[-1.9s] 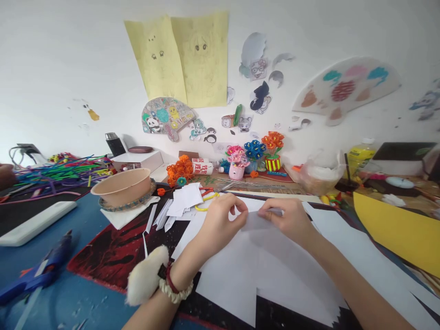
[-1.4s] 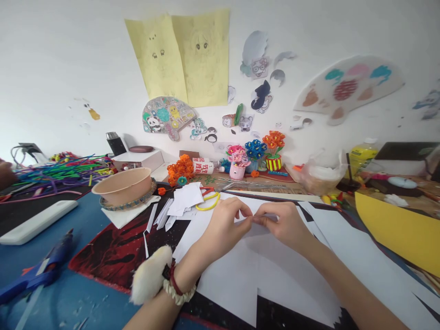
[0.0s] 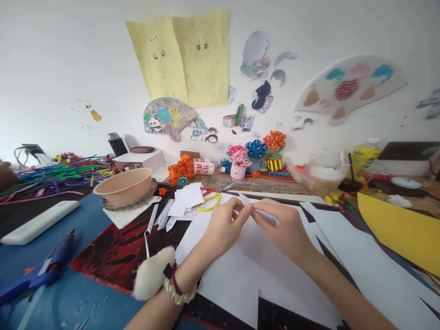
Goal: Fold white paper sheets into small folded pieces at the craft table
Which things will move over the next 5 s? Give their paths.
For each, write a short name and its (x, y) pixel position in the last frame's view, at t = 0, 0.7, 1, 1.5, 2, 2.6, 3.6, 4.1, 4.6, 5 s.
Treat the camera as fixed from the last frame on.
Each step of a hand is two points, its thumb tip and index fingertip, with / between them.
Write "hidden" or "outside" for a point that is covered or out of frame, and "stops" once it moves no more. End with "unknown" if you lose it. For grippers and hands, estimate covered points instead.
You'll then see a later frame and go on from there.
small creased white paper: (254, 210) (255, 215) (254, 215) (254, 222) (254, 221) (267, 209) (266, 210) (258, 219) (262, 219) (267, 214)
left hand: (250, 206)/(248, 214) (250, 212)/(251, 218) (247, 210)/(250, 215) (249, 211)/(251, 215) (247, 212)/(251, 216) (244, 212)/(248, 216) (245, 210)/(248, 214) (248, 212)/(251, 216) (249, 215)/(253, 220) (251, 216)/(253, 222)
right hand: (253, 211)/(247, 213) (252, 208)/(253, 215) (251, 209)/(253, 216) (252, 207)/(256, 217) (256, 207)/(259, 216) (283, 192)/(286, 197) (280, 193)/(283, 199) (267, 202)/(271, 210) (271, 199)/(275, 207) (284, 193)/(286, 199)

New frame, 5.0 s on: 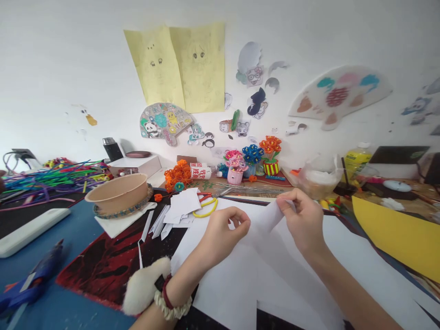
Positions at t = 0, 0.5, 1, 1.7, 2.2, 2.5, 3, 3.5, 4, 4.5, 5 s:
small creased white paper: (264, 221) (259, 220) (250, 208) (254, 222) (246, 222) (250, 228) (246, 240) (247, 254) (251, 259) (253, 258) (251, 262)
left hand: (248, 222)/(251, 229) (246, 220)/(248, 214) (238, 213)/(241, 201) (262, 227)/(263, 218) (242, 208)/(243, 212) (242, 207)/(240, 211) (247, 213)/(242, 212) (248, 221)/(248, 227) (245, 223)/(246, 229) (248, 219)/(249, 225) (247, 216)/(249, 223)
right hand: (281, 199)/(283, 204) (262, 199)/(261, 203) (255, 206)/(260, 215) (250, 215)/(263, 222) (256, 209)/(260, 221) (253, 213)/(252, 210) (251, 229)/(253, 235) (249, 221)/(248, 233) (247, 223)/(249, 234) (249, 219)/(251, 229) (250, 217)/(251, 227)

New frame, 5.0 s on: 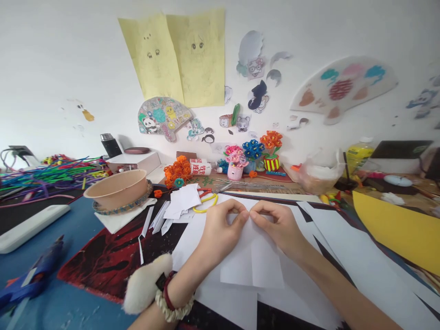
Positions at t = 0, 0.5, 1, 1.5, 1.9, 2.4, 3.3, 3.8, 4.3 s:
small creased white paper: (252, 257) (248, 240) (250, 240) (250, 241) (250, 240) (251, 236) (249, 223) stops
left hand: (248, 211)/(249, 218) (243, 205)/(241, 216) (244, 205)/(241, 215) (245, 205)/(241, 214) (244, 205)/(240, 213) (241, 202)/(238, 209) (238, 200)/(224, 216) (237, 200)/(229, 218) (237, 201)/(233, 218)
right hand: (251, 212)/(251, 222) (252, 208)/(252, 217) (252, 207)/(259, 220) (251, 207)/(258, 219) (252, 207)/(257, 220) (251, 205)/(247, 210) (255, 203)/(247, 201) stops

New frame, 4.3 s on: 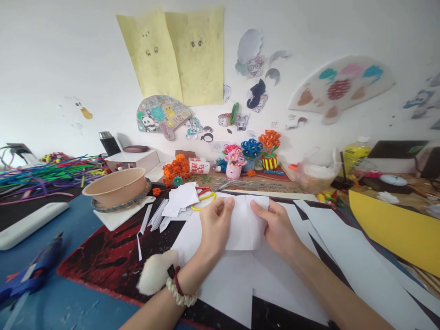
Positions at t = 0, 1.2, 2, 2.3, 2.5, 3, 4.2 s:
small creased white paper: (245, 222) (245, 209) (246, 219) (244, 227) stops
left hand: (234, 199)/(230, 216) (234, 197)/(227, 216) (239, 199)/(236, 211) (241, 201)/(238, 208) (242, 204)/(236, 214) (237, 205)/(229, 219) (235, 206)/(222, 220)
right hand: (250, 200)/(247, 198) (252, 198)/(245, 194) (248, 204)/(243, 203) (246, 209)/(242, 211) (246, 211)/(243, 215) (245, 212)/(254, 223) (246, 217)/(247, 217)

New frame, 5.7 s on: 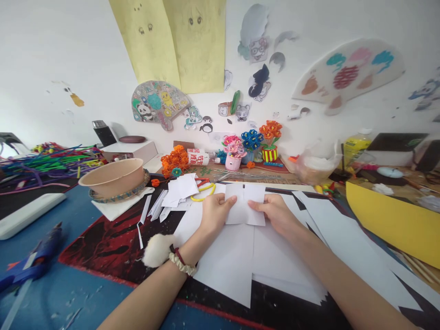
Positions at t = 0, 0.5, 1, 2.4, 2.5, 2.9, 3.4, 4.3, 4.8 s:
small creased white paper: (245, 204) (245, 204) (234, 201) (223, 184) (230, 185) (236, 193) (206, 177) (184, 187) (184, 187)
small white paper piece: hidden hidden (256, 202) (259, 193) (256, 188) (247, 193) (212, 173) hidden hidden
long white paper sheet: (229, 253) (229, 253) (229, 253) (229, 253) (229, 253) (229, 253) (229, 253) (231, 234) (232, 204)
right hand: (246, 202)/(246, 204) (246, 202)/(247, 204) (248, 200)/(245, 201) (249, 200)/(247, 198) (249, 197)/(245, 198) (244, 197)/(243, 211) (239, 205)/(238, 207) (247, 202)/(250, 190) (245, 197)/(240, 201)

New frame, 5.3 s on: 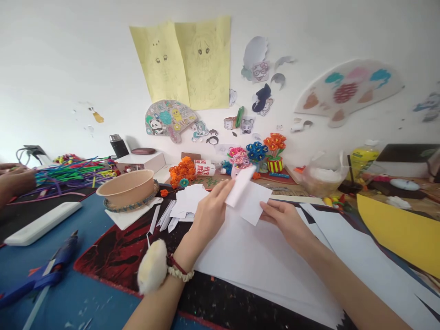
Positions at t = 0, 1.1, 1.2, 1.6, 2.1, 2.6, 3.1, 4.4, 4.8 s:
long white paper sheet: (246, 195) (247, 208) (244, 207) (246, 209) (245, 209) (244, 209) (244, 209) (250, 210) (248, 214)
left hand: (223, 201)/(234, 186) (247, 208)/(237, 189) (245, 206)/(239, 195) (247, 206)/(242, 199) (247, 207)/(241, 198) (247, 206)/(240, 199) (247, 207)/(240, 199) (238, 200)/(233, 210) (235, 197)/(230, 206)
right hand: (259, 202)/(251, 202) (257, 204)/(251, 203) (255, 204)/(250, 205) (261, 200)/(257, 204) (261, 200)/(265, 217) (262, 201)/(264, 217) (261, 201)/(263, 217) (261, 204)/(271, 221) (260, 207)/(271, 224)

